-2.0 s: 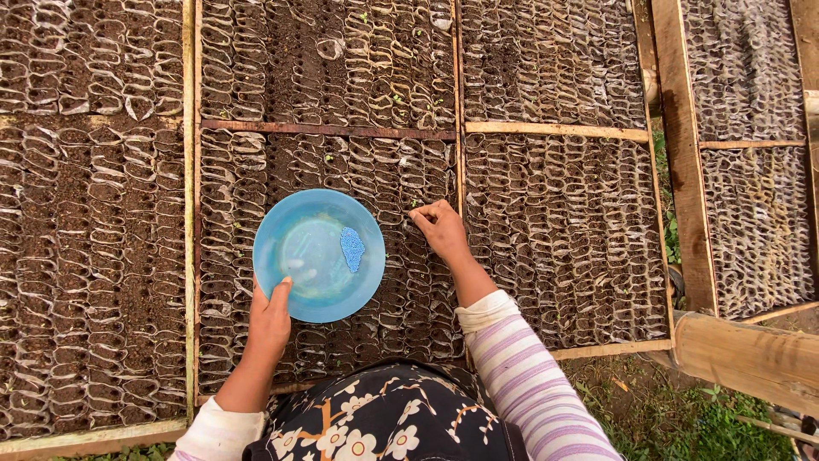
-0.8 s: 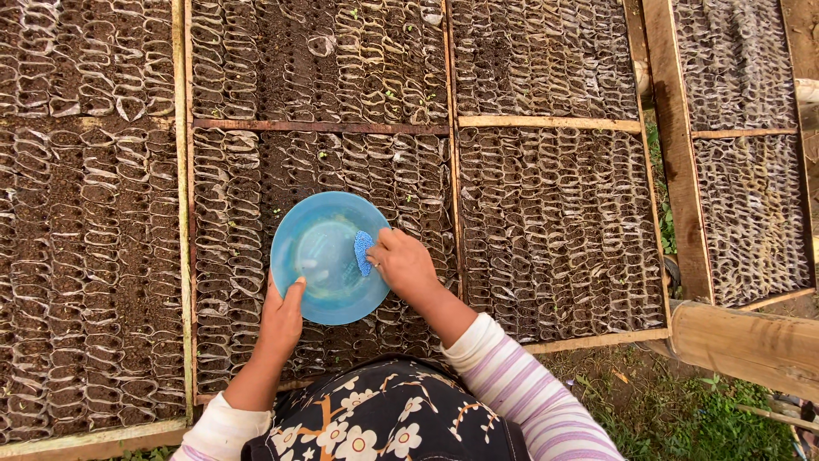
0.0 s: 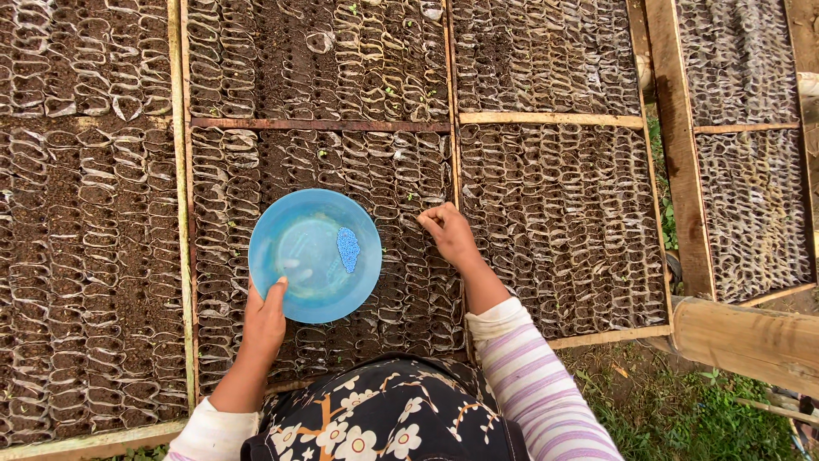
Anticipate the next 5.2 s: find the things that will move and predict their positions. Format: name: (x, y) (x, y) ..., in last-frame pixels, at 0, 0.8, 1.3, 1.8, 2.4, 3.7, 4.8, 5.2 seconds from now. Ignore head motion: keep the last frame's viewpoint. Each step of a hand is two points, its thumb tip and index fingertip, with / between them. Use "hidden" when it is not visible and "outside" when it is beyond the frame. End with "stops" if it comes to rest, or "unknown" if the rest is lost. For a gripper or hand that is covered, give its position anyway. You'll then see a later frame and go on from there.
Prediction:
translucent blue plastic bowl: (315, 255) (308, 235) (299, 234) (288, 242) (292, 246) (331, 289) (310, 276) (312, 269)
left hand: (284, 287)/(272, 261) (280, 270)/(276, 261) (276, 282)/(276, 267) (261, 291)/(258, 270) (263, 284)/(248, 266) (295, 312)/(289, 285) (277, 300)/(271, 289) (279, 299)/(277, 286)
right hand: (422, 219)/(422, 220) (441, 217)/(438, 219) (409, 225)/(415, 223) (416, 224)/(416, 227) (419, 230)/(416, 235) (391, 271)/(392, 266) (443, 260)/(446, 260) (425, 260)/(423, 257)

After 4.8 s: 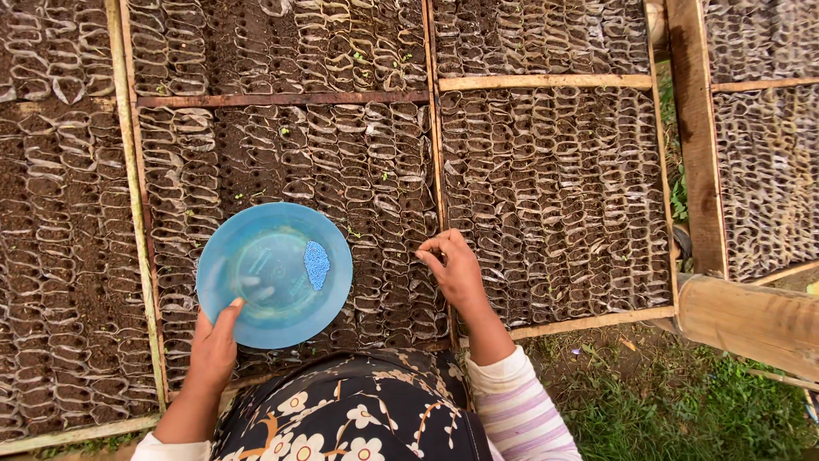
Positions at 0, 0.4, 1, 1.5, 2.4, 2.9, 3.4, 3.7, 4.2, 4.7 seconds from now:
translucent blue plastic bowl: (274, 275) (280, 265) (298, 267) (310, 275) (281, 263) (264, 259) (271, 258) (270, 259) stops
left hand: (235, 304)/(232, 290) (243, 300)/(242, 285) (259, 294)/(261, 274) (273, 295)/(272, 268) (242, 296)/(240, 275) (230, 291)/(225, 277) (235, 292)/(226, 271) (234, 292)/(223, 273) (232, 296)/(222, 275) (230, 300)/(221, 282)
right hand: (418, 254)/(423, 254) (399, 255)/(397, 250) (367, 270)/(368, 260) (353, 272)/(353, 255) (405, 244)/(411, 243) (396, 264)/(401, 259) (388, 260)/(396, 260) (385, 258)/(395, 258) (394, 258)/(402, 257) (381, 274)/(395, 270)

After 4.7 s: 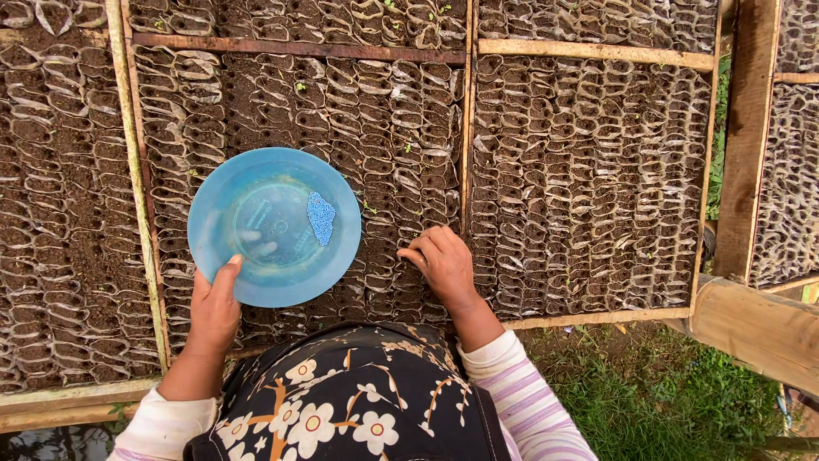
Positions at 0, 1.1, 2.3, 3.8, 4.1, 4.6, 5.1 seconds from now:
translucent blue plastic bowl: (274, 227) (304, 241) (285, 251) (271, 263) stops
left hand: (235, 265)/(226, 245) (260, 268)/(262, 248) (239, 288)/(239, 266) (236, 299)/(228, 275) (236, 299)/(227, 272) (235, 301)/(225, 277) (230, 303)/(217, 274)
right hand: (397, 251)/(413, 248) (388, 254)/(388, 248) (420, 252)/(419, 252) (423, 256)/(413, 261) (464, 259)/(442, 270) (435, 266)/(430, 263) (417, 270)/(413, 267)

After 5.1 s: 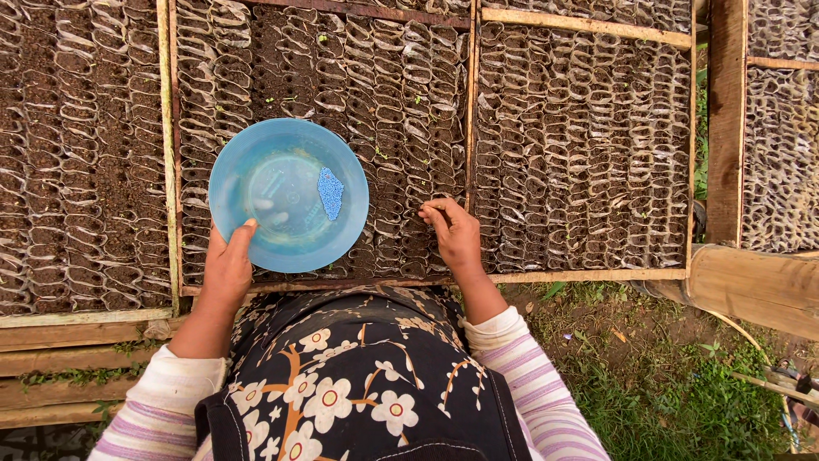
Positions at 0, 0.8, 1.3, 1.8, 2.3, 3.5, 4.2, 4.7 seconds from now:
translucent blue plastic bowl: (289, 195) (288, 196) (293, 198) (297, 198) (339, 211) (295, 194) (295, 197) (308, 204)
left hand: (253, 224)/(242, 199) (251, 230)/(240, 203) (256, 233)/(242, 207) (261, 228)/(252, 204) (303, 230)/(302, 208) (262, 226)/(253, 209) (260, 229)/(249, 205) (270, 232)/(265, 209)
right hand: (428, 209)/(425, 206) (428, 211)/(423, 210) (418, 216)/(418, 215) (424, 210)/(423, 210) (384, 216)/(388, 203) (419, 240)/(417, 234) (431, 238)/(428, 231) (419, 235)/(414, 228)

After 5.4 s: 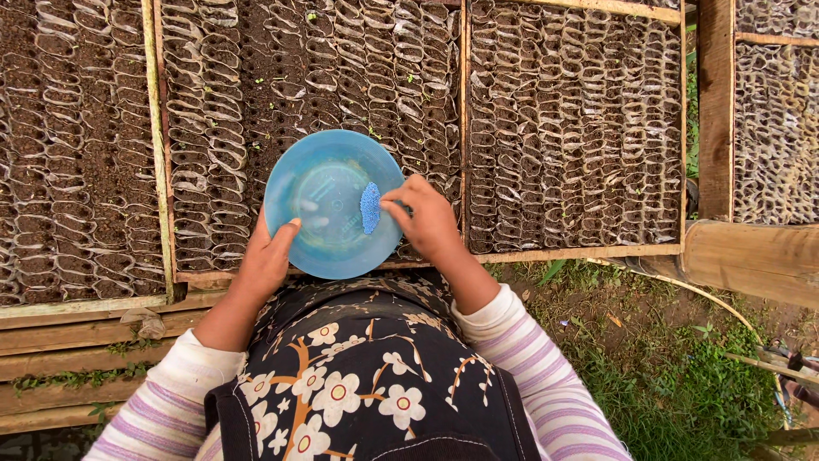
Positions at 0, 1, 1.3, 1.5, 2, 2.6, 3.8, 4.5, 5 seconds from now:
translucent blue plastic bowl: (335, 204) (294, 185) (293, 184) (293, 185) (328, 202) (342, 207) (305, 185) (299, 186) (303, 177)
left hand: (298, 225)/(296, 197) (257, 214)/(248, 191) (256, 212)/(251, 195) (257, 213)/(247, 189) (287, 221)/(286, 197) (307, 226)/(305, 202) (273, 212)/(261, 183) (264, 215)/(252, 190) (267, 206)/(254, 179)
right hand: (382, 205)/(384, 201) (415, 234)/(413, 229) (414, 241)/(414, 236) (415, 240)/(415, 237) (392, 219)/(390, 210) (385, 211)/(387, 210) (416, 251)/(419, 248) (441, 226)/(440, 224) (445, 252)/(443, 249)

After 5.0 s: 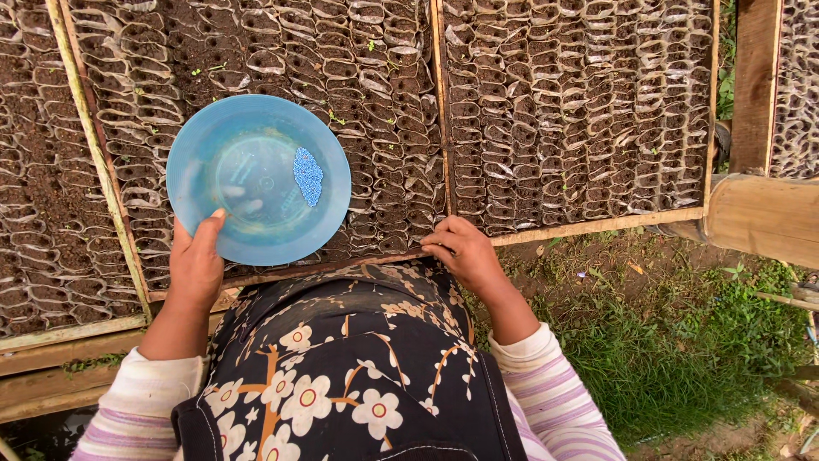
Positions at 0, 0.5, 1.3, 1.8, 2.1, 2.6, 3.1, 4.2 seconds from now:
translucent blue plastic bowl: (258, 179) (259, 182) (253, 188) (254, 189) (254, 191) (260, 193) (308, 210) (286, 189)
left hand: (222, 218)/(204, 190) (220, 218)/(206, 194) (215, 225)/(202, 197) (219, 229)/(202, 200) (218, 229)/(203, 201) (220, 229)/(211, 204) (266, 234)/(267, 205) (241, 219)/(236, 192)
right hand: (425, 246)/(423, 243) (456, 222)/(437, 218) (414, 244)/(404, 239) (407, 249)/(397, 244) (394, 250)/(386, 246) (423, 234)/(407, 231) (354, 217)/(359, 204) (419, 226)/(418, 221)

